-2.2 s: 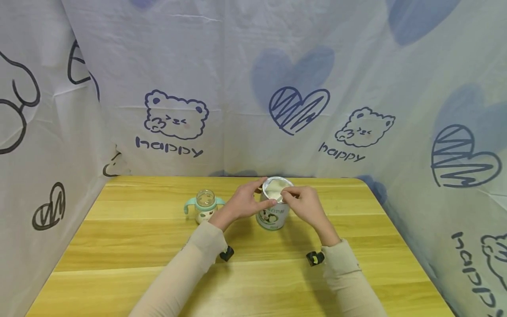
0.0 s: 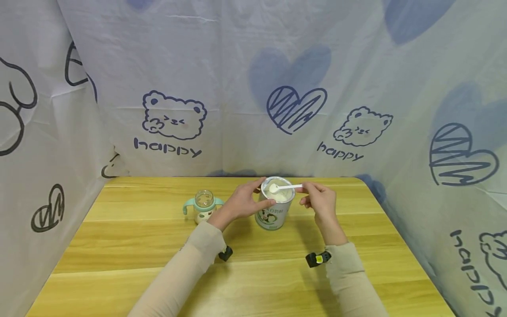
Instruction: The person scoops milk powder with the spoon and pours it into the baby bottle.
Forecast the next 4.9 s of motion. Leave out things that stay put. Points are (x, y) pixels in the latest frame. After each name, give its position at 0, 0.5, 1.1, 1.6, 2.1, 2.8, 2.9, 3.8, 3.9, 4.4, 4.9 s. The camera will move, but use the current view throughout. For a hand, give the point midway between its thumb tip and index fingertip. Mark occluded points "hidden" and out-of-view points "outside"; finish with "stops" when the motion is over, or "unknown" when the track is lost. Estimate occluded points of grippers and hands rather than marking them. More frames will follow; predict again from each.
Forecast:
white plastic measuring spoon: (286, 187) (284, 183) (270, 180) (255, 179) (240, 183) (229, 183) (228, 183) (220, 187) (220, 188) stops
left hand: (268, 187) (265, 187) (243, 182) (225, 184) (212, 190) (205, 196) stops
right hand: (298, 183) (296, 179) (283, 176) (268, 174) (252, 176) (241, 175) (240, 175) (231, 179) (230, 179) (226, 181) (226, 183)

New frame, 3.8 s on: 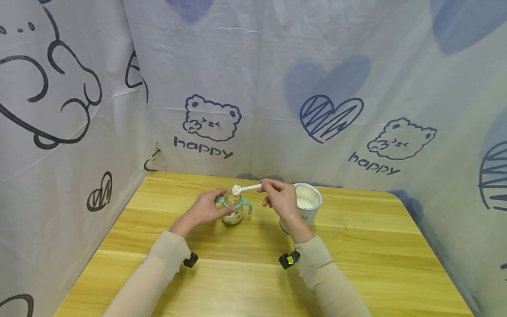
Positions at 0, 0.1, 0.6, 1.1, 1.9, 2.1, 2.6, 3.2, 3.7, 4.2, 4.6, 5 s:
right hand: (259, 181) (258, 181) (255, 182) (254, 184) stops

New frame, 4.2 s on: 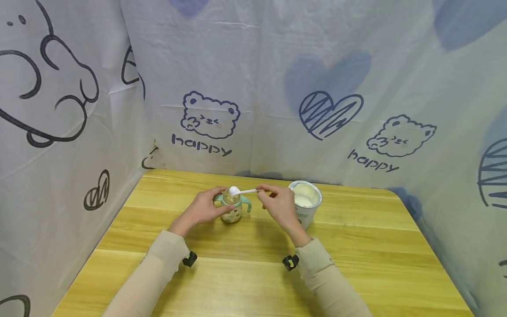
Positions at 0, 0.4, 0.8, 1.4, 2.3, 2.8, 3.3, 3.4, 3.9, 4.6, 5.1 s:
white plastic measuring spoon: (245, 191) (244, 191) (245, 191) (244, 192) (246, 190) (265, 183) (292, 181) (296, 181) (308, 185) (316, 192) (315, 197)
left hand: (231, 195) (231, 195) (231, 195) (231, 195) (232, 194) (243, 187) (259, 184) (262, 183) (280, 185) (295, 192) (295, 191)
right hand: (256, 188) (255, 186) (254, 186) (254, 190) (256, 187) (277, 179) (304, 179) (308, 180) (320, 184) (325, 190) (323, 193)

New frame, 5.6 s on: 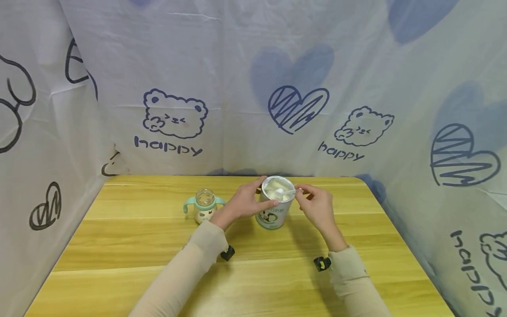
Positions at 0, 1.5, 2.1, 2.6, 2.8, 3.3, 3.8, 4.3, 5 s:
white plastic measuring spoon: (288, 192) (279, 189) (279, 193) (281, 194) (282, 194) (284, 189) (285, 187) (288, 185) (290, 178)
right hand: (293, 188) (285, 190) (281, 191) (281, 190) (283, 188) (289, 182) (292, 181) (297, 179) (300, 174)

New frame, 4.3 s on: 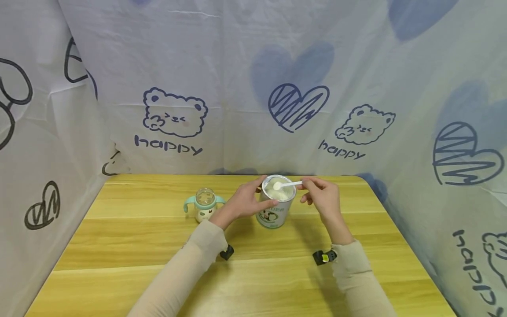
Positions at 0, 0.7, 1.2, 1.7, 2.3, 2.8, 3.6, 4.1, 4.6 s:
white plastic measuring spoon: (288, 184) (290, 177) (278, 173) (254, 177) (235, 180) (224, 184) (217, 186) (214, 187) (213, 189)
left hand: (270, 186) (268, 186) (254, 179) (231, 182) (216, 183) (205, 189) (204, 194) stops
right hand: (298, 178) (301, 173) (289, 169) (266, 173) (246, 175) (233, 177) (227, 179) (224, 183) (224, 188)

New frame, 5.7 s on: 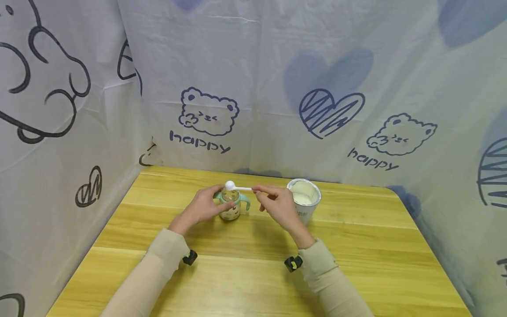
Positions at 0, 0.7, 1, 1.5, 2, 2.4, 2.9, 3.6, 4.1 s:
white plastic measuring spoon: (241, 188) (245, 188) (255, 183) (289, 178) (308, 184) (311, 188) (309, 194) (308, 197) (307, 199)
right hand: (253, 188) (256, 184) (267, 179) (302, 174) (319, 180) (322, 183) (317, 187) (312, 188) (311, 190)

